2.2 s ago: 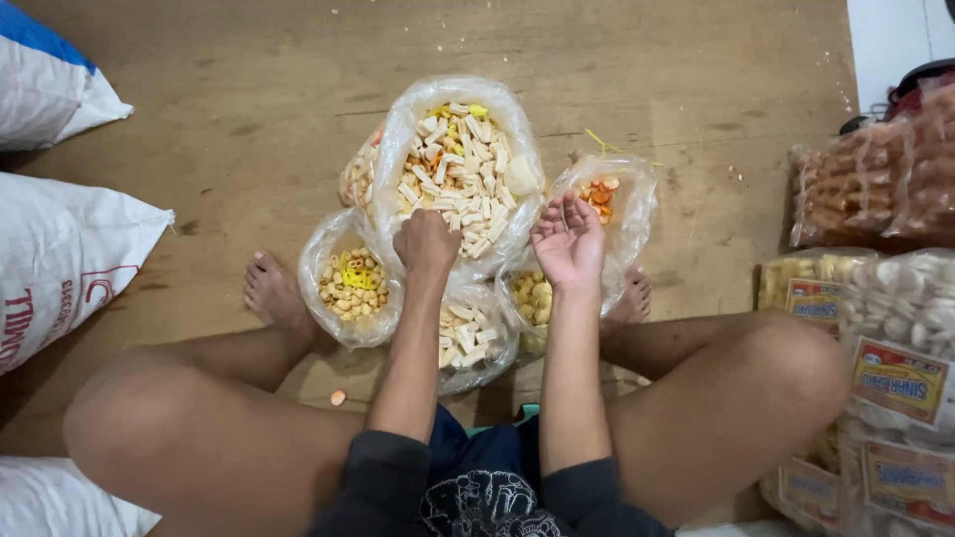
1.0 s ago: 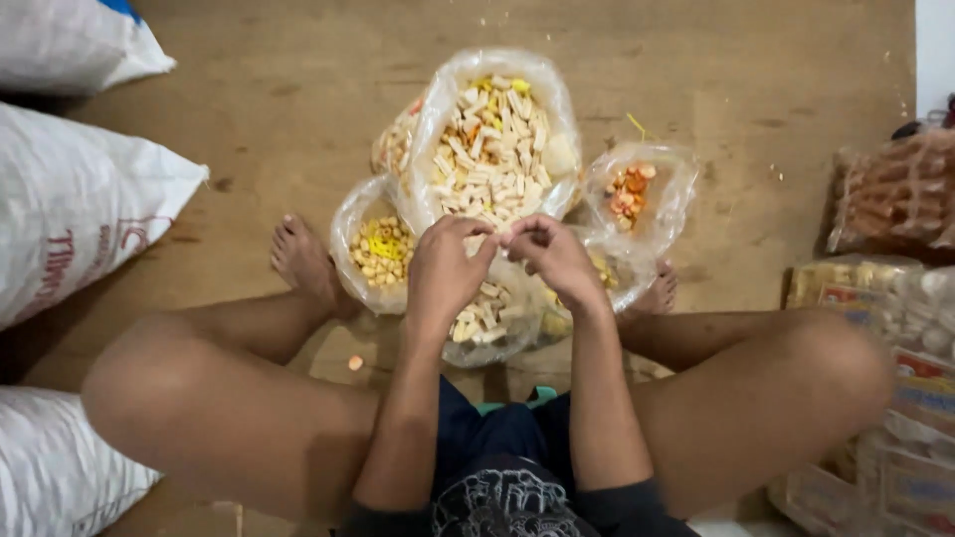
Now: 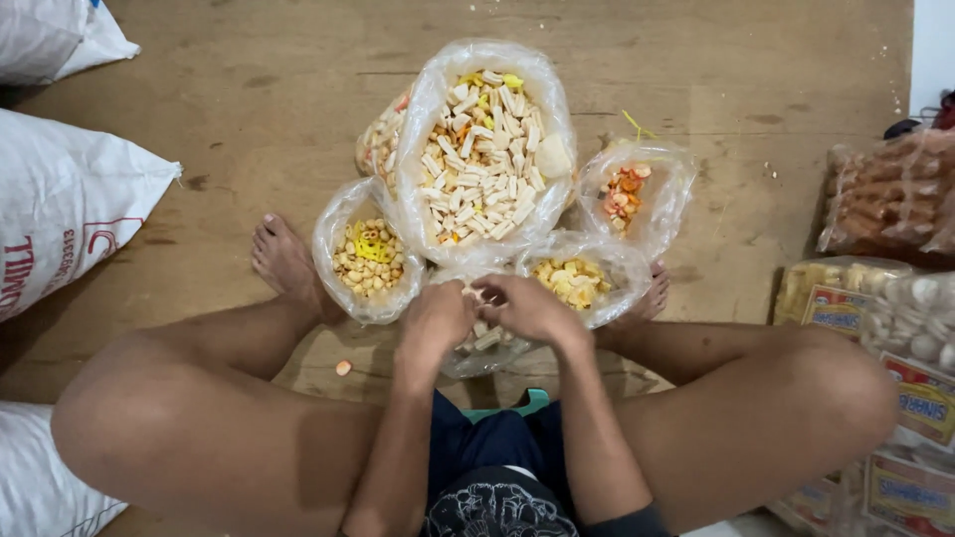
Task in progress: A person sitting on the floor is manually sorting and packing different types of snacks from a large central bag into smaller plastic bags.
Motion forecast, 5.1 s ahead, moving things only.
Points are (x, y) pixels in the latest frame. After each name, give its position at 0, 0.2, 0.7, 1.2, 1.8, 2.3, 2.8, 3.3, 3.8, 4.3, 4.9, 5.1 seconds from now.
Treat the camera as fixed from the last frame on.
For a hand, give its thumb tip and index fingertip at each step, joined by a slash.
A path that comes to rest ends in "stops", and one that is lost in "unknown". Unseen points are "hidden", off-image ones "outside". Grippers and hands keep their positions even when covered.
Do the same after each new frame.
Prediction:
left hand: (474, 305)/(466, 300) (481, 272)/(477, 253) (448, 293)/(450, 269) (431, 221)/(439, 211) (460, 219)/(466, 211) (467, 216)/(473, 209) (455, 246)/(449, 235) (456, 243)/(449, 239) (496, 233)/(500, 215) (463, 244)/(469, 227) (458, 238)/(467, 227) (455, 229)/(463, 216)
right hand: (479, 315)/(471, 292) (496, 269)/(495, 241) (516, 277)/(515, 246) (537, 244)/(530, 224) (528, 222)/(513, 205) (526, 222)/(519, 209) (454, 198)/(443, 180) (439, 197)/(433, 185) (506, 238)/(504, 228) (511, 242)/(511, 225) (455, 179)/(456, 176) (458, 177)/(460, 174)

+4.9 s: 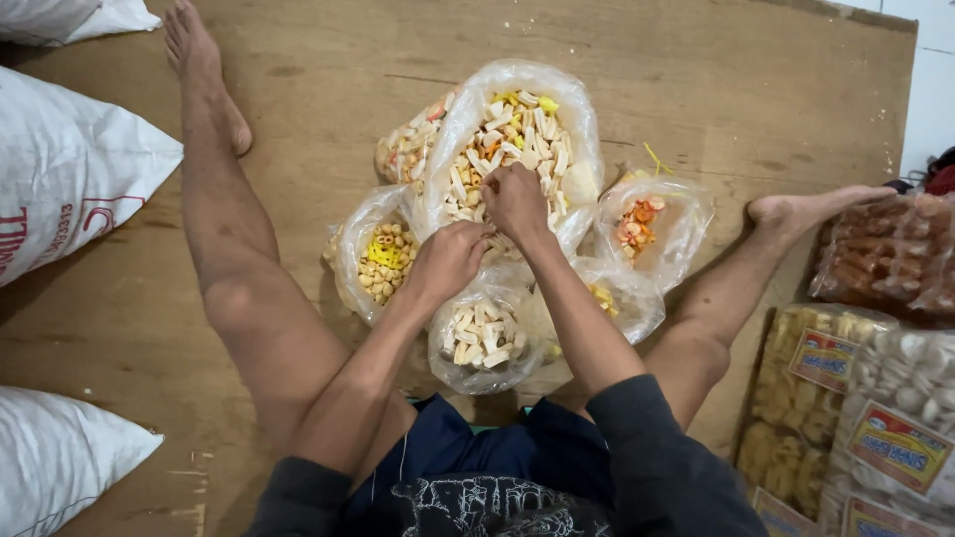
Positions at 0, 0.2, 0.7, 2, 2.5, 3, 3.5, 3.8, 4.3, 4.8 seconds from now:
left hand: (485, 250)/(494, 240) (484, 241)/(493, 229) (500, 229)/(510, 211) (470, 209)/(469, 199) (500, 223)/(501, 221) (505, 262)/(501, 253) (489, 253)/(491, 238) (490, 249)/(491, 242) (490, 249)/(491, 243) (463, 241)/(467, 204)
right hand: (483, 190)/(484, 187) (490, 189)/(492, 186) (567, 246)/(569, 241) (507, 248)/(506, 238) (516, 234)/(526, 200) (575, 297)/(571, 279) (482, 190)/(467, 173) (480, 186)/(475, 182) (480, 182)/(482, 178) (474, 220)/(476, 209)

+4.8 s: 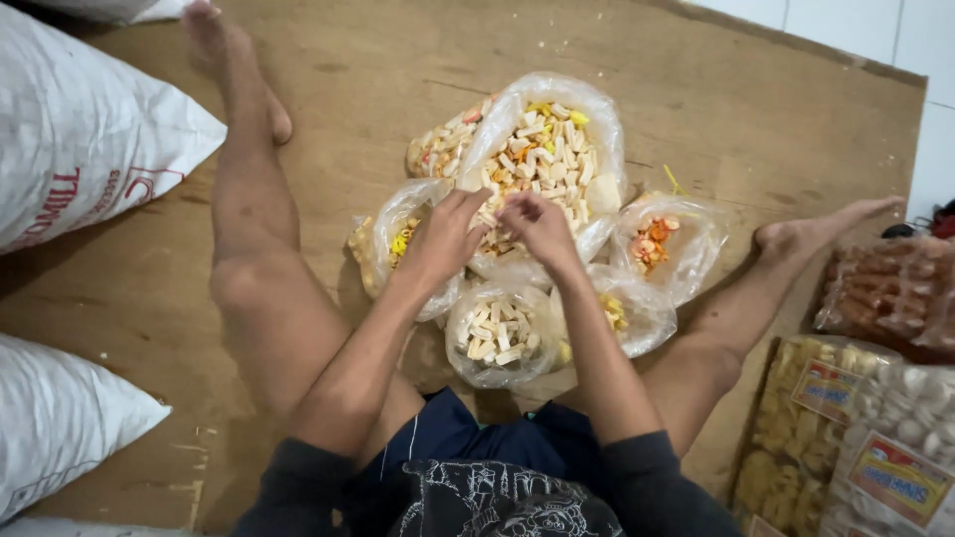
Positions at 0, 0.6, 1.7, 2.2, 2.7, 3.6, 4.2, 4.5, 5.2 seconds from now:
left hand: (486, 233)/(493, 198) (431, 275)/(435, 241) (500, 241)/(512, 228) (499, 250)/(513, 232) (504, 259)/(512, 235) (470, 268)/(469, 245) (510, 258)/(517, 227) (509, 268)/(510, 230) (511, 268)/(510, 234)
right hand: (498, 214)/(500, 204) (432, 278)/(438, 256) (504, 194)/(509, 185) (504, 200)/(500, 196) (503, 204)/(498, 190) (520, 241)/(518, 228) (531, 217)/(526, 200) (527, 207)/(525, 187) (520, 220)/(517, 218)

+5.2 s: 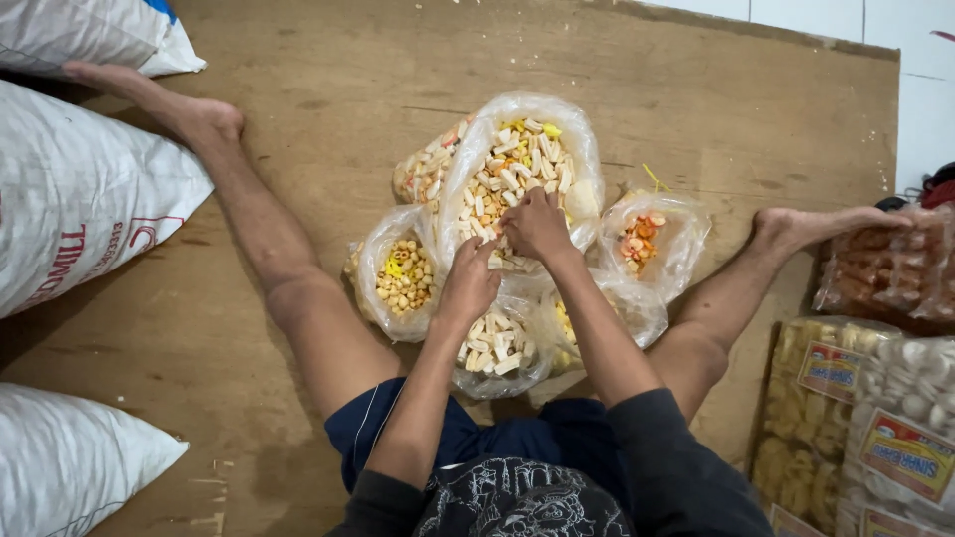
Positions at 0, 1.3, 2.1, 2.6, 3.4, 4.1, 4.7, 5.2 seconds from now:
large round white cracker: (582, 200) (582, 200) (502, 204) (477, 202) hidden hidden hidden hidden
left hand: (500, 276)/(496, 243) (455, 260)/(453, 254) (492, 262)/(490, 229) (496, 270)/(485, 230) (497, 271)/(481, 229) (503, 272)/(487, 234) (504, 277)/(488, 240) (504, 278)/(489, 241)
right hand: (506, 229)/(504, 227) (499, 267)/(505, 243) (497, 251)/(488, 239) (530, 218)/(557, 196) (522, 211)/(520, 188) (521, 216)/(514, 191) (522, 210)/(523, 207) (526, 222)/(517, 211)

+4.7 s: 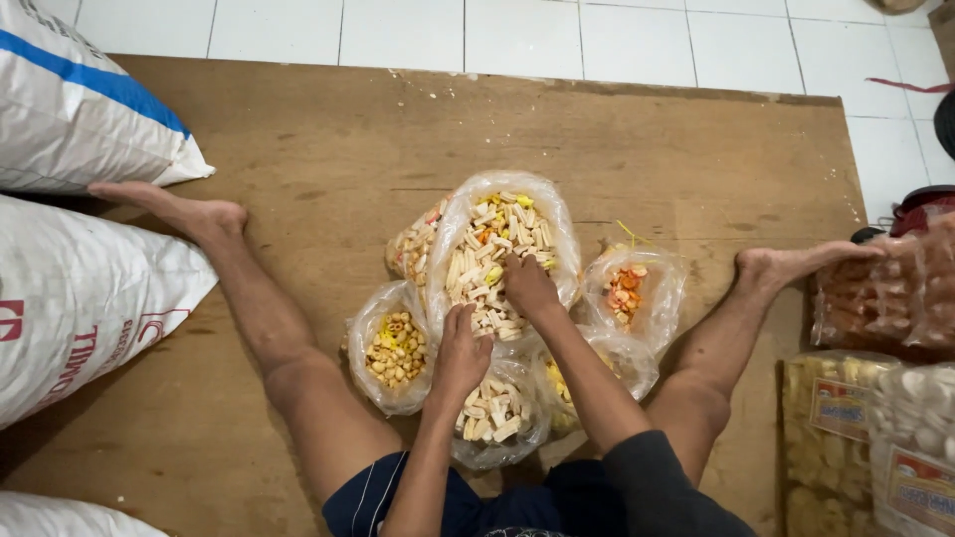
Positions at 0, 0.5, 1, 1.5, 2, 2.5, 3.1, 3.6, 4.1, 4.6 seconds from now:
left hand: (492, 340)/(474, 306) (492, 341)/(474, 307) (489, 332)/(472, 300) (483, 318)/(483, 308) (419, 329)/(419, 317) (472, 319)/(478, 311) (475, 323)/(468, 300) (403, 351)/(394, 330) (465, 343)/(464, 319) (451, 341)/(449, 320)
right hand: (505, 274)/(507, 271) (511, 285)/(502, 275) (516, 290)/(520, 275) (474, 326)/(473, 295) (514, 275)/(514, 260) (506, 275)/(505, 271) (483, 299)/(479, 293) (529, 293)/(527, 277) (534, 289)/(543, 286) (544, 288)/(548, 289)

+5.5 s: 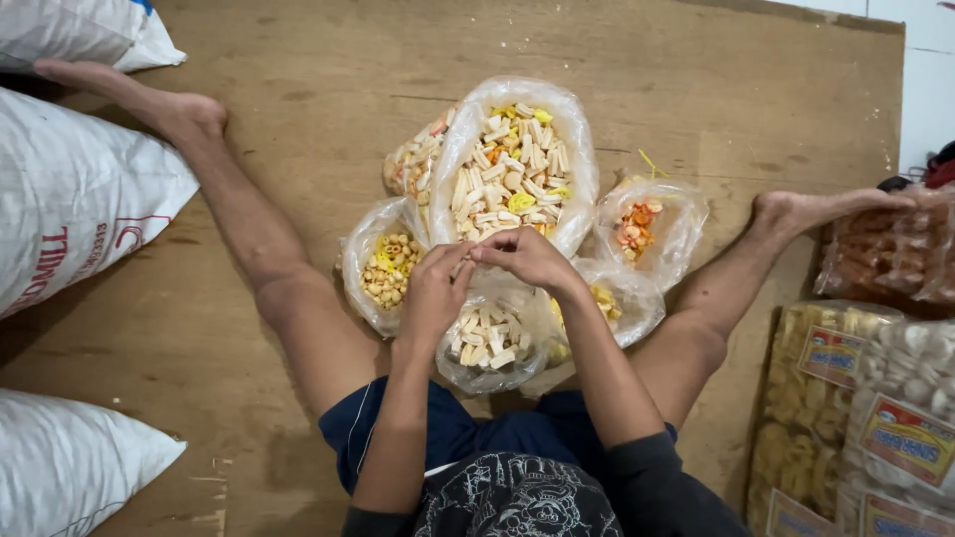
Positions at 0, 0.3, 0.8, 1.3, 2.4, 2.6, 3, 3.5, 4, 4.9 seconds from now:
left hand: (473, 266)/(478, 245) (412, 274)/(392, 252) (457, 263)/(446, 235) (467, 264)/(459, 239) (433, 271)/(423, 243) (485, 264)/(487, 243) (493, 276)/(494, 255) (496, 283)/(496, 277) (492, 287)/(494, 280) (476, 260)/(474, 240)
right hand: (474, 257)/(469, 253) (479, 237)/(473, 223) (473, 219)/(482, 211) (469, 217)/(478, 210) (479, 264)/(466, 247) (475, 265)/(469, 254) (523, 223)/(504, 203) (512, 234)/(496, 211) (478, 257)/(483, 241) (485, 244)/(484, 234)

